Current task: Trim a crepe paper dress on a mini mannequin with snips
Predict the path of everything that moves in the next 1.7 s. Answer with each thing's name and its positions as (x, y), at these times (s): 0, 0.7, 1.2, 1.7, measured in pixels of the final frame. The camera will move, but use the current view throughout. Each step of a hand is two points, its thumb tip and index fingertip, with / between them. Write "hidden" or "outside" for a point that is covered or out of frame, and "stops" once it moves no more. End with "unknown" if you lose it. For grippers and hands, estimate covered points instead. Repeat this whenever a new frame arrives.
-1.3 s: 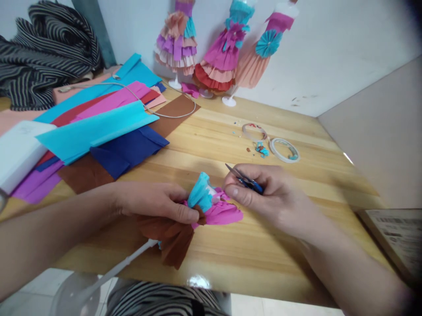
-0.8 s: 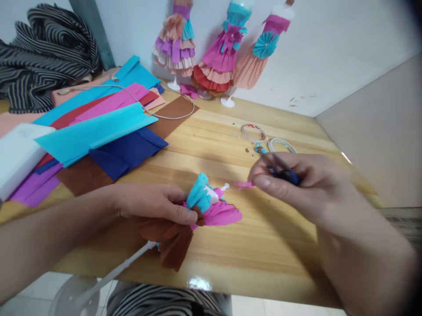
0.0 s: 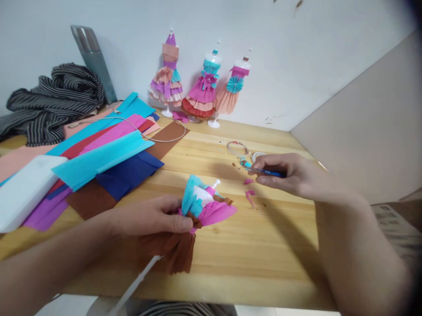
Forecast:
blue-handled thread snips: (265, 172) (242, 203) (235, 208) (236, 206)
left hand: (198, 226)/(199, 227) (201, 232)/(199, 234) (202, 233)/(199, 238) (203, 234)/(200, 238)
right hand: (255, 180)/(256, 182) (239, 210)/(240, 215) (232, 213)/(234, 219) (231, 212)/(237, 218)

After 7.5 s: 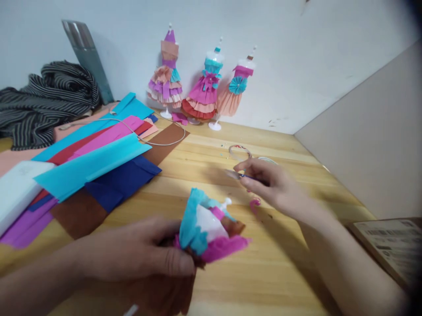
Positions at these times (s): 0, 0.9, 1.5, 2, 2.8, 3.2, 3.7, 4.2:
mini mannequin in brown, pink and turquoise paper dress: (196, 248) (237, 159) (220, 140) (209, 140) (192, 180) stops
blue-handled thread snips: (240, 176) (327, 157) (273, 151) (246, 157) (228, 204) (224, 214) (231, 209) (228, 214)
left hand: (205, 253)/(215, 235) (251, 170)/(236, 171) (225, 143)/(228, 133) (215, 133)/(210, 134) (201, 165)/(201, 174) (204, 172)/(204, 179) (200, 164)/(203, 176) (201, 166)/(200, 177)
right hand: (237, 180)/(237, 179) (304, 162)/(285, 156) (244, 147)/(246, 143) (225, 150)/(223, 144) (211, 198)/(207, 185) (214, 207)/(201, 198) (223, 214)/(228, 219) (233, 216)/(217, 223)

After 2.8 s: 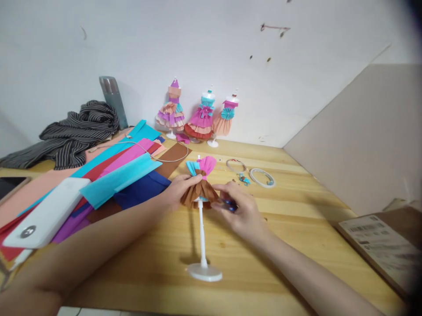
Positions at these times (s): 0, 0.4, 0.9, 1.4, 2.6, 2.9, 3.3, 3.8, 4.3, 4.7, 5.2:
blue-handled thread snips: (228, 205) (226, 212) (231, 208) (229, 211) (228, 214) (224, 208) (225, 212) (213, 215) (210, 208) (211, 214) (210, 215)
right hand: (215, 200)/(212, 190) (218, 208)/(208, 201) (225, 211)/(230, 216) (231, 210)/(221, 220) (223, 206)/(219, 220) (221, 209)/(215, 216) (219, 216)/(211, 197) (213, 206)/(206, 203) (210, 202)/(204, 204) (211, 206)/(201, 200) (213, 212)/(202, 202)

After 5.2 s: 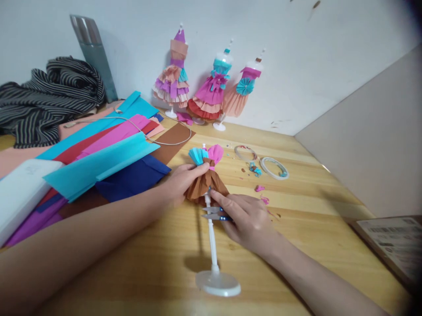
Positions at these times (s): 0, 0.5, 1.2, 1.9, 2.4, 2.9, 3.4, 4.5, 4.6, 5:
mini mannequin in brown, pink and turquoise paper dress: (206, 181) (207, 181) (207, 181) (205, 175) (206, 175) (210, 174) (214, 175) (219, 181) stops
blue-handled thread snips: (220, 214) (229, 216) (240, 194) (237, 195) (234, 188) (239, 188) (249, 197) (253, 199) stops
left hand: (213, 163)/(214, 173) (219, 171)/(217, 178) (206, 164)/(218, 172) (205, 173)/(212, 171) (208, 177)/(214, 172) (213, 179)/(218, 172) (221, 180)/(222, 168) (229, 187)/(228, 172) stops
right hand: (223, 209)/(209, 197) (227, 220)/(217, 196) (233, 195)/(228, 196) (230, 196)/(228, 189) (227, 190)/(229, 186) (231, 191)/(232, 187) (239, 198)/(239, 187) (244, 201)/(241, 187) stops

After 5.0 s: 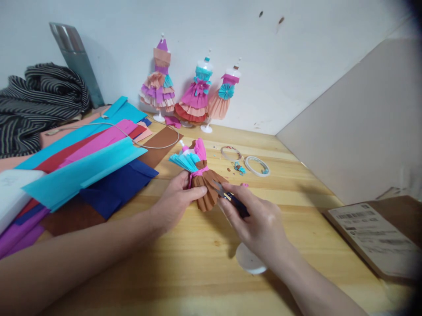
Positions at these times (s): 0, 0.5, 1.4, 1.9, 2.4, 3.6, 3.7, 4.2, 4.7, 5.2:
blue-handled thread snips: (231, 198) (230, 197) (231, 197) (228, 197) (243, 179) (246, 201) (238, 212) (225, 204) stops
left hand: (210, 188)/(210, 174) (210, 189)/(211, 176) (213, 192)/(215, 178) (213, 194)/(215, 179) (212, 195)/(216, 182) (204, 172)/(212, 180) (202, 170)/(208, 179) (197, 167)/(202, 172) (199, 170)/(203, 176) (199, 169)/(201, 176)
right hand: (224, 199)/(220, 188) (224, 200)/(221, 187) (223, 199)/(221, 187) (223, 199)/(218, 189) (237, 184)/(234, 176) (245, 204)/(241, 219) (240, 212)/(233, 230) (224, 203)/(222, 221) (220, 201)/(220, 220) (220, 201)/(223, 219)

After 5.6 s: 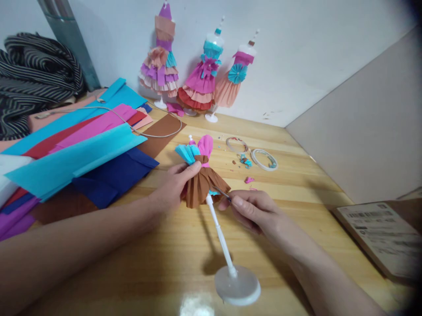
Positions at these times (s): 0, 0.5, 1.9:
blue-handled thread snips: (229, 197) (275, 201) (250, 192)
left hand: (207, 161)/(208, 170) (200, 162)/(215, 171) (190, 155)/(201, 159)
right hand: (227, 196)/(223, 213) (272, 209)/(249, 201) (244, 202)/(247, 213)

